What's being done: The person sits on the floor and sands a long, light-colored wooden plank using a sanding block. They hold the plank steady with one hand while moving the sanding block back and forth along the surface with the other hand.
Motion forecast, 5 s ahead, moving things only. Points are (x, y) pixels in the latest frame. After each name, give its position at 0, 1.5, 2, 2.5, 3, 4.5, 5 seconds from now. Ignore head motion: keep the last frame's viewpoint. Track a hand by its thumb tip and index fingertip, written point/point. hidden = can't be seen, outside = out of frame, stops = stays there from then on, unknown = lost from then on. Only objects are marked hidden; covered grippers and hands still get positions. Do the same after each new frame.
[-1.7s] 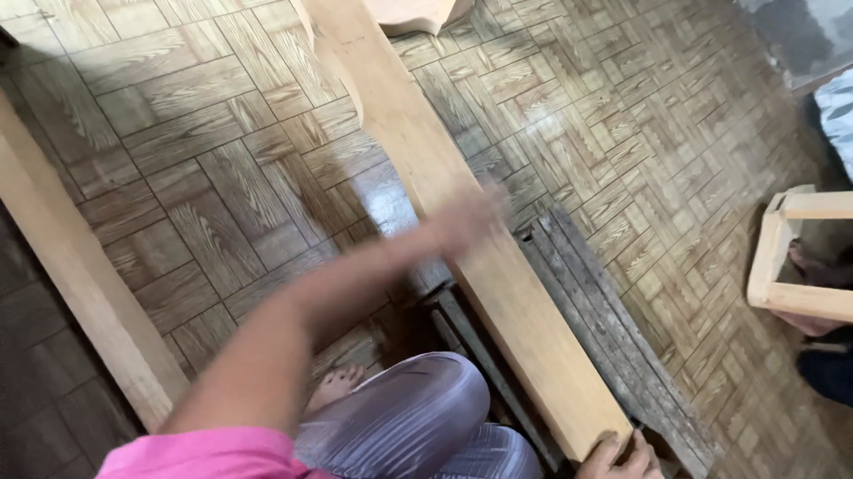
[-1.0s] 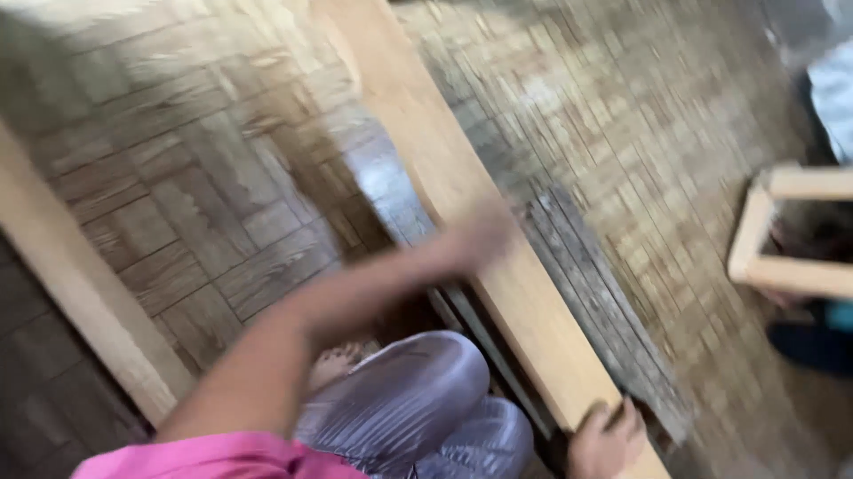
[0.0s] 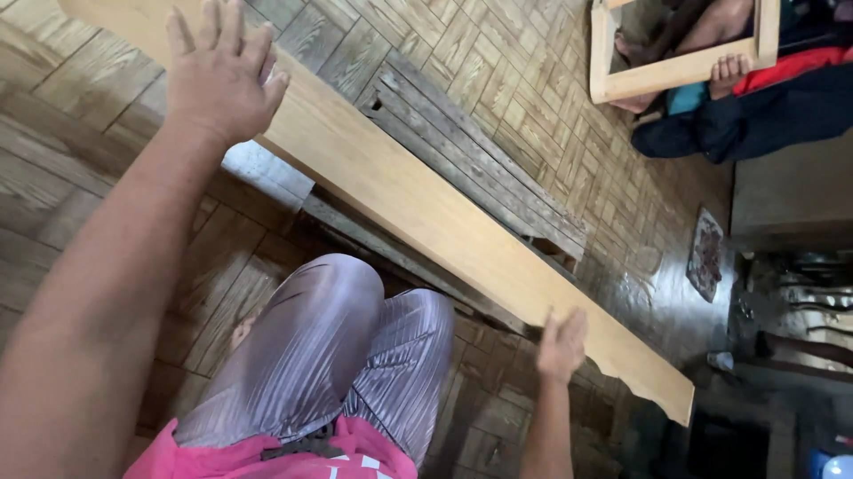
small reddish sanding block: (267, 67) (355, 158) (303, 107) (235, 40) hidden hidden hidden
left hand: (289, 71)/(268, 23) (391, 196)/(395, 162) (341, 123)/(336, 102) (270, 49)/outside (367, 145)/(384, 132) (255, 55)/(257, 49) (349, 125)/(349, 132)
right hand: (550, 308)/(577, 302) (463, 218)/(486, 199) (475, 228)/(489, 211) (476, 232)/(492, 216) (481, 232)/(496, 216) stops

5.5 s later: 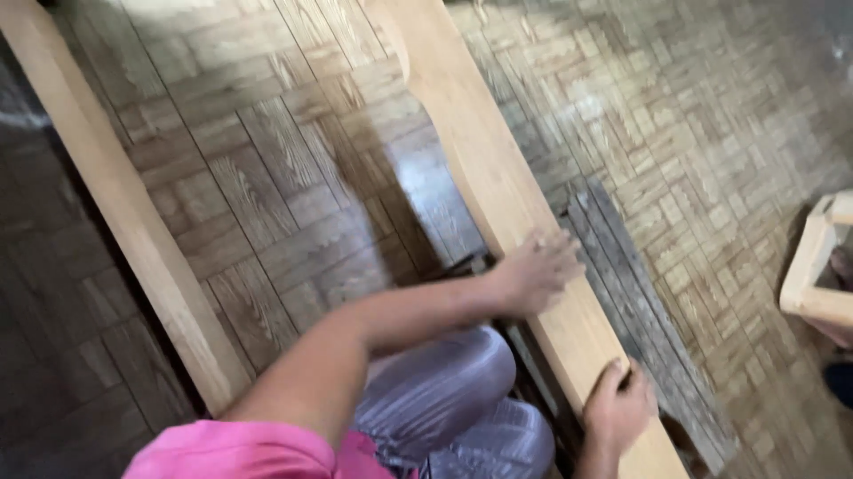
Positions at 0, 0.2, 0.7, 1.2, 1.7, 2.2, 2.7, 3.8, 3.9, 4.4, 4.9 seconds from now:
small reddish sanding block: (541, 247) hidden hidden hidden hidden hidden (486, 121) (496, 174) (498, 176) (571, 327) (593, 352)
left hand: (558, 282)/(577, 257) (521, 176)/(538, 159) (552, 245)/(552, 243) (472, 89)/(471, 56) (514, 153)/(524, 147) (554, 251)/(556, 253) (500, 123)/(501, 87) (509, 196)/(497, 178) (509, 192)/(498, 174) (592, 332)/(567, 313) (604, 283)/(617, 288)
right hand: (620, 362)/(629, 359) (620, 360)/(628, 355) (619, 361)/(631, 359) (619, 360)/(627, 357) (623, 359)/(626, 354) (622, 361)/(630, 357) (564, 365)/(619, 332) (552, 367)/(615, 335) (552, 366)/(614, 336) (595, 360)/(638, 344) (580, 354)/(608, 333)

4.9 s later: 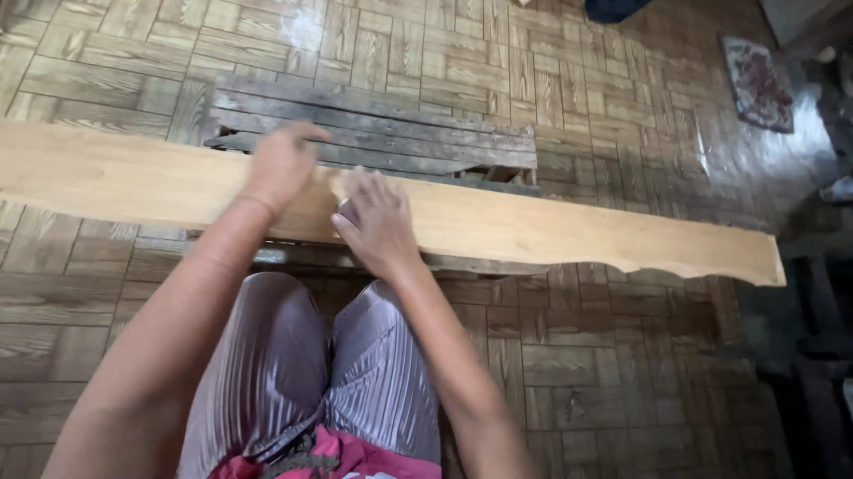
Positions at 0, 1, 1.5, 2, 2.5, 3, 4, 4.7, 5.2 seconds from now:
small reddish sanding block: (349, 205) (461, 226) (544, 221) (602, 221) (493, 203) (458, 186) (436, 205) (382, 199) (499, 195)
left hand: (310, 148)/(328, 140) (250, 153)/(237, 161) (246, 154)/(227, 159) (250, 153)/(237, 160) (250, 153)/(236, 160) (251, 149)/(237, 159) (251, 153)/(242, 158) stops
right hand: (338, 219)/(344, 180) (468, 225)/(473, 200) (546, 218)/(542, 214) (596, 222)/(600, 215) (511, 220)/(494, 211) (434, 199)/(452, 178) (445, 216)/(429, 209) (391, 211)/(378, 204) (513, 217)/(500, 207)

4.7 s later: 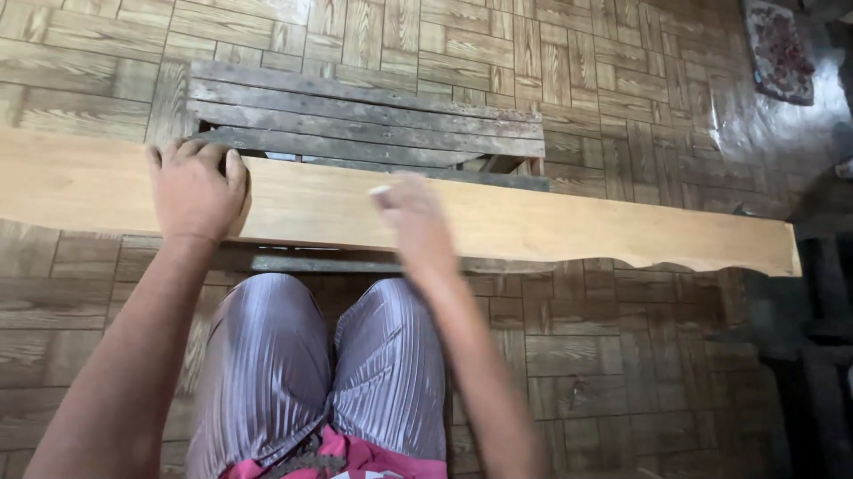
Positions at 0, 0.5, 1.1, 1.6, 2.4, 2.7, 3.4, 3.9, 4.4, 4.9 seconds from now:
small reddish sanding block: (384, 197) (508, 187) (630, 231) (473, 200) (502, 187) (585, 212) (596, 215) (446, 216) (588, 203) (624, 216)
left hand: (235, 154)/(229, 156) (240, 155)/(231, 158) (239, 154)/(233, 151) (240, 153)/(237, 154) (246, 153)/(240, 153) (252, 152)/(240, 152) (253, 151)/(247, 153) (302, 176)/(290, 146) (443, 223)/(452, 190) (444, 218)/(455, 189)
right hand: (393, 210)/(379, 201) (523, 211)/(510, 200) (620, 233)/(637, 227) (489, 228)/(469, 206) (502, 215)/(491, 198) (564, 218)/(580, 204) (586, 229)/(602, 209) (454, 239)/(448, 207) (581, 211)/(600, 206) (620, 241)/(619, 223)

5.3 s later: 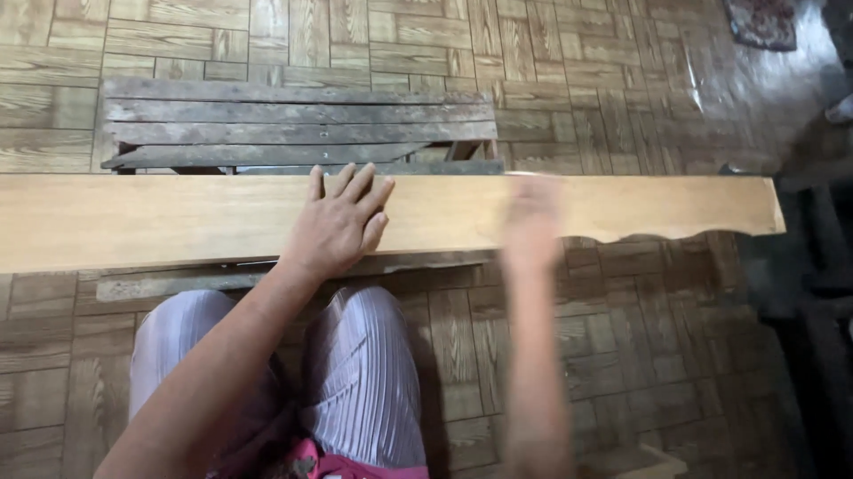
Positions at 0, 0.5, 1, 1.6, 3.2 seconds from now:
small reddish sanding block: (526, 182) (592, 186) (559, 195) (515, 206) (412, 209)
left hand: (387, 221)/(392, 185) (386, 220)/(384, 179) (377, 214)/(380, 174) (382, 205)/(373, 172) (392, 217)/(366, 170)
right hand: (537, 207)/(536, 203) (584, 206)/(591, 194) (394, 232)/(390, 201) (509, 232)/(513, 211) (423, 238)/(422, 206)

